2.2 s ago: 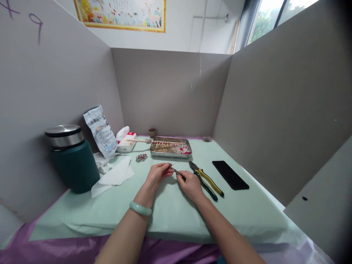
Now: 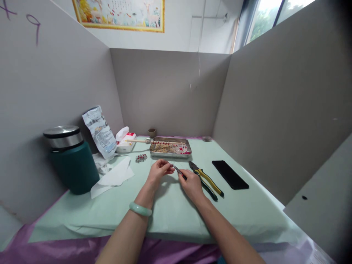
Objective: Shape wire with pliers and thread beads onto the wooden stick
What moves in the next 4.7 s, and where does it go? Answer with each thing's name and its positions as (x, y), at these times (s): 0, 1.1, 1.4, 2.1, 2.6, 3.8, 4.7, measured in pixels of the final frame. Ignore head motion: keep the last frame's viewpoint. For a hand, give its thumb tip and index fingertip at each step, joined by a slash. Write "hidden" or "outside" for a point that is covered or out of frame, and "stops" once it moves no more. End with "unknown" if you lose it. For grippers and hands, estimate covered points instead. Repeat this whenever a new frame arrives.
left hand: (173, 163)/(169, 165) (171, 165)/(166, 164) (169, 164)/(165, 163) (171, 165)/(168, 165) (171, 166)/(169, 165) (171, 168)/(173, 170) (173, 170)/(172, 173)

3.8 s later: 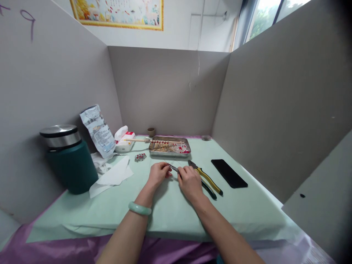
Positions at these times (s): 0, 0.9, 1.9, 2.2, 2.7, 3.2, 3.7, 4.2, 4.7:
left hand: (171, 168)/(172, 169) (172, 169)/(171, 172) (171, 167)/(171, 168) (171, 166)/(172, 169) (171, 168)/(172, 170) (171, 170)/(172, 173) (171, 173)/(171, 176) stops

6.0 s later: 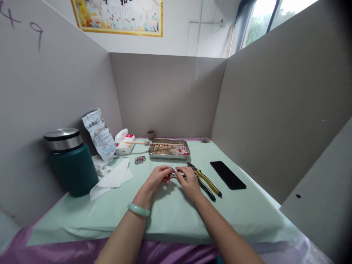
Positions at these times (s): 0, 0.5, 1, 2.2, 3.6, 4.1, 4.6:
left hand: (173, 170)/(174, 173) (179, 175)/(176, 178) (176, 170)/(176, 174) (177, 174)/(177, 179) (180, 173)/(176, 177) (182, 178)/(180, 181) (182, 177)/(178, 180)

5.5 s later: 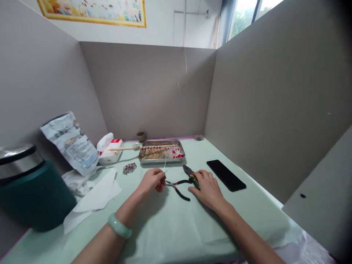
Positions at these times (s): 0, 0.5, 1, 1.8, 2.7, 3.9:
thin silver wire piece: (164, 170) (163, 170) (153, 164) (151, 170) (154, 165) (160, 171)
left hand: (166, 175)/(165, 180) (167, 172)/(164, 180) (159, 162)/(159, 173) (156, 173)/(158, 178) (155, 163)/(154, 172) (163, 172)/(161, 179)
right hand: (192, 184)/(193, 176) (190, 173)/(189, 168) (156, 163)/(157, 164) (154, 169)/(154, 170) (154, 161)/(155, 165) (165, 148)/(168, 154)

